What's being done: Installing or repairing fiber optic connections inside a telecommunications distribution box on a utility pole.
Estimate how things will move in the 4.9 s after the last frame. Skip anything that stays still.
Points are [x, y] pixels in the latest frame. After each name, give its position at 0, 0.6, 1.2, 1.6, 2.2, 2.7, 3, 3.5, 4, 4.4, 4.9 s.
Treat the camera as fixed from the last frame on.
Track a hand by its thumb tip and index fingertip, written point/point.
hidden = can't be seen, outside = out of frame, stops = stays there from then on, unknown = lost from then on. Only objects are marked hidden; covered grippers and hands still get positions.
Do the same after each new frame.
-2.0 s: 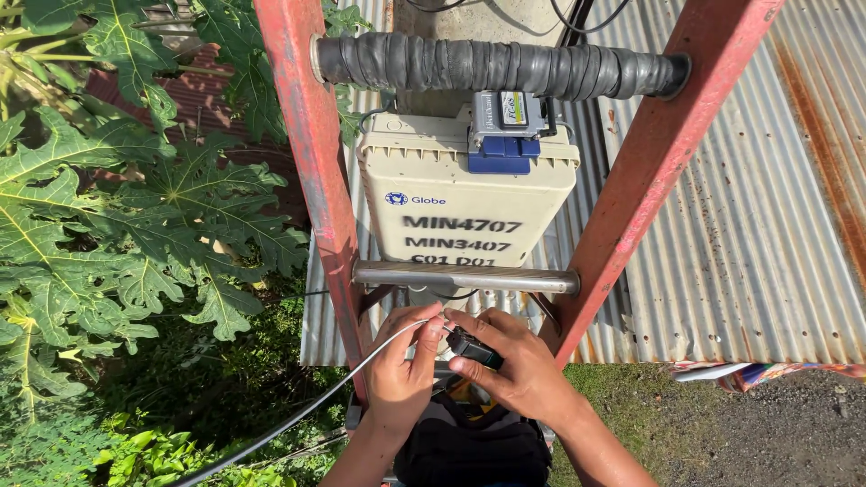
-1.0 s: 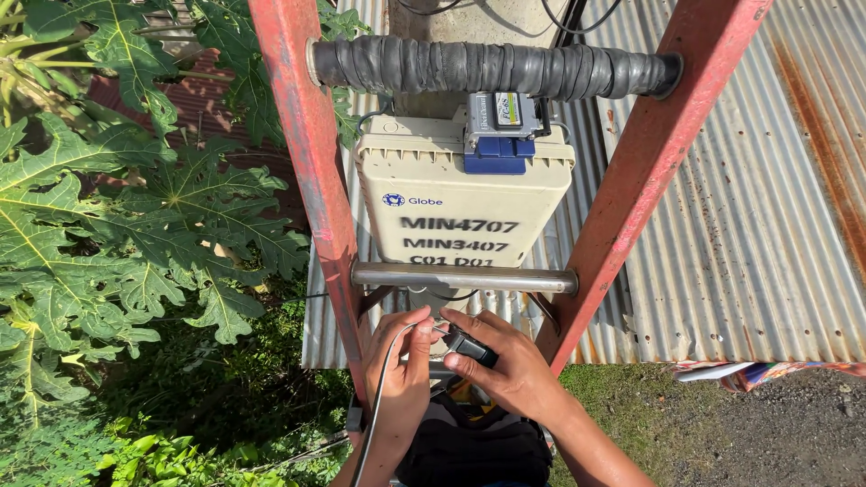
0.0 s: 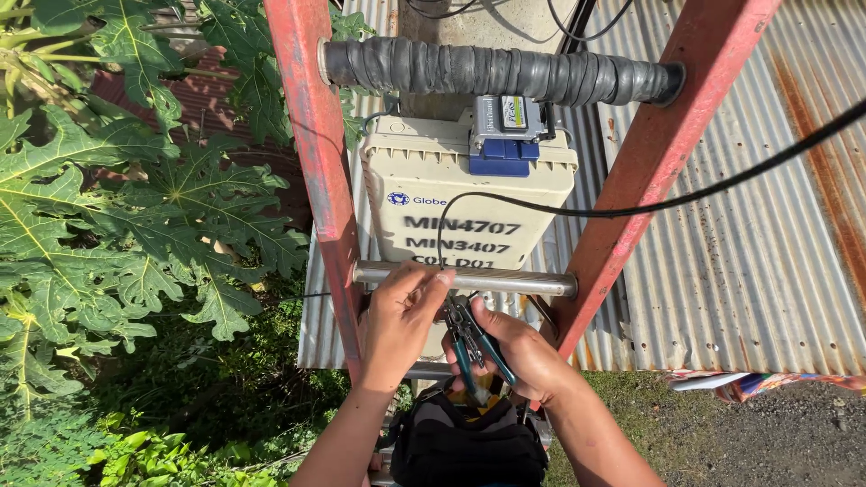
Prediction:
black fiber drop cable: [582, 212] [474, 151] [412, 467] stops
black cable stripper with teal handles: [471, 341] [470, 343] [544, 450] outside [664, 433] [515, 365] hidden hidden hidden hidden hidden
orange fiber length guide: hidden hidden hidden hidden hidden hidden [406, 376] [402, 382] [399, 389] [396, 395] hidden
left hand: [450, 284]/[451, 285] [452, 284]/[452, 290] [134, 280]/[82, 281] [500, 436]/[500, 433] [472, 410]/[466, 413] [464, 409]/[473, 389] [406, 354]/[412, 342] [434, 417]/[429, 407] [439, 394]/[441, 385] [412, 417]/[412, 409] [456, 377]/[467, 368]
right hand: [481, 297]/[454, 342] [476, 295]/[447, 332] [538, 446]/[510, 438] outside [660, 451]/[647, 413] [502, 377]/[500, 356] [470, 416]/[464, 391] [470, 420]/[458, 409] [446, 384]/[443, 365] [530, 396]/[529, 386] [546, 448]/[555, 450]

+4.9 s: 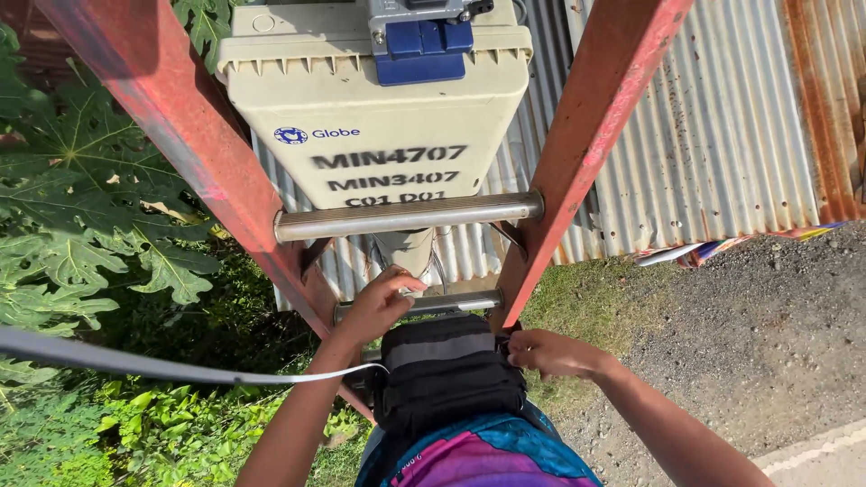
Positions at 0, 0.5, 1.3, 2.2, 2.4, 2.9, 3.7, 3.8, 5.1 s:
orange fiber length guide: hidden hidden [435, 306] [417, 341] [417, 339] [425, 337] [437, 333] [425, 334] hidden
left hand: [412, 304]/[423, 293] [496, 348]/[508, 344] [453, 329]/[460, 287] [437, 370]/[457, 327] [441, 371]/[453, 318] [387, 374]/[433, 328] [438, 349]/[473, 303] [429, 349]/[464, 297] [386, 357]/[389, 341]
right hand: [507, 360]/[516, 361] [485, 353]/[485, 353] [534, 459]/[502, 439] [462, 395]/[444, 372] [451, 399]/[441, 375] [470, 424]/[451, 401] [411, 410]/[422, 392] [419, 408]/[419, 384] [394, 342]/[394, 317]

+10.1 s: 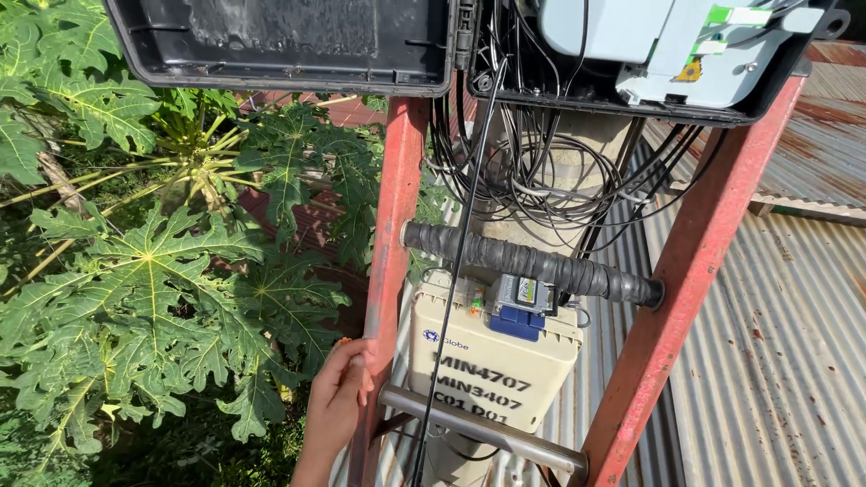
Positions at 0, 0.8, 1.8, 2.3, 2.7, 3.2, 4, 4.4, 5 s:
black fiber drop cable: [456, 271] [669, 227] [596, 312] [574, 310] [573, 308] [578, 311] [566, 314] stops
orange fiber length guide: hidden [379, 250] [454, 294] [427, 291] [394, 271] [401, 288] [406, 296] [418, 307] [424, 310]
left hand: [356, 357]/[372, 348] [415, 271]/[426, 252] [438, 293]/[442, 269] [412, 304]/[417, 263] [381, 270]/[395, 246] [378, 273]/[377, 238] [391, 285]/[384, 238] [399, 292]/[395, 246] [414, 303]/[408, 258]
right hand: [423, 461]/[408, 447] [483, 263]/[450, 268] [473, 288]/[482, 279] [472, 288]/[467, 283] [441, 297]/[435, 302] [436, 344]/[437, 335] [435, 343]/[438, 333] [436, 338]/[441, 327] [437, 335]/[428, 330]

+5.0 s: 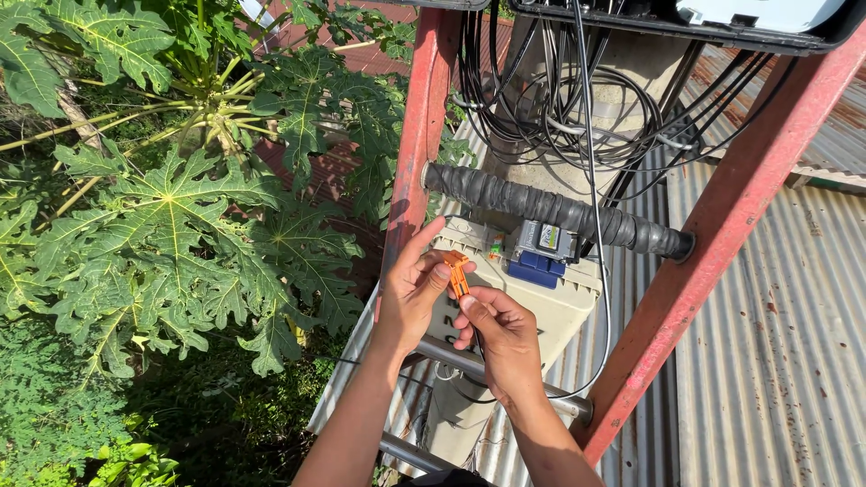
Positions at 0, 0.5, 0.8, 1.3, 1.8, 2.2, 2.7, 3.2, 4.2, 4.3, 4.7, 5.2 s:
black fiber drop cable: [605, 284] [606, 284] [595, 276] [596, 273] [602, 280] [613, 277] [619, 278] [614, 281] [651, 299] [660, 301] [688, 236] [685, 235]
orange fiber length guide: [456, 275] [459, 277] [454, 277] [451, 274] [452, 277] [457, 269] [464, 277] [455, 267] [443, 215] [480, 225] [504, 260] [495, 267]
clear packet with green fiber connector: [495, 249] [495, 249] [495, 249] [495, 249] [495, 249] [495, 249] [495, 249] [495, 249] [495, 249] [495, 249] [519, 288] [487, 330]
left hand: [449, 266]/[442, 222] [432, 256]/[466, 263] [450, 274]/[467, 269] [452, 301]/[387, 167] [202, 195]/[191, 99] [426, 261]/[424, 229] [462, 270]/[470, 259] [449, 253]/[458, 249] [457, 244]/[460, 230] [482, 258]/[491, 233] [505, 292]/[507, 280] [496, 295]/[496, 297]
right hand: [468, 301]/[458, 295] [470, 298]/[463, 302] [467, 300]/[460, 301] [466, 296]/[457, 298] [467, 299]/[459, 298] [471, 291]/[462, 292] [477, 300]/[467, 295] [469, 295]/[466, 280] [535, 338]/[534, 321] [550, 338]/[549, 323] [520, 303]/[524, 283] [508, 306]/[508, 303]

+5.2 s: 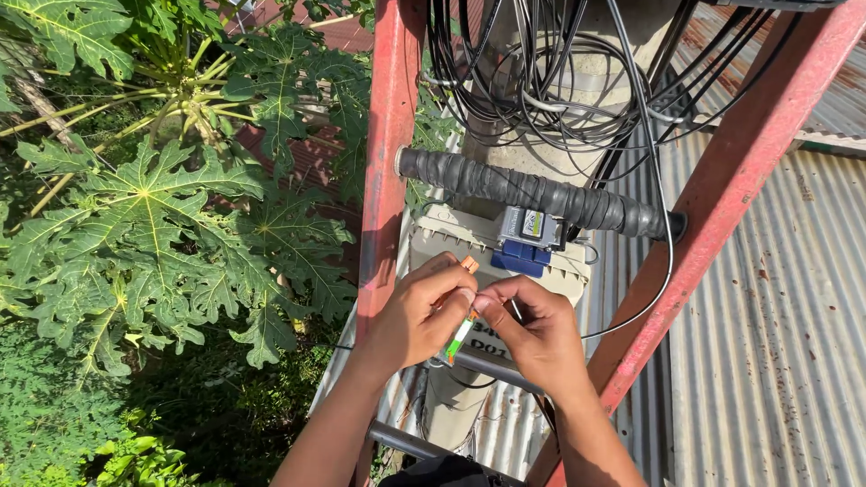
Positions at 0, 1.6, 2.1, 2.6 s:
black fiber drop cable: [667, 223] hidden hidden [410, 199]
orange fiber length guide: [467, 265] hidden hidden [461, 349]
clear packet with green fiber connector: [461, 331] hidden hidden [479, 399]

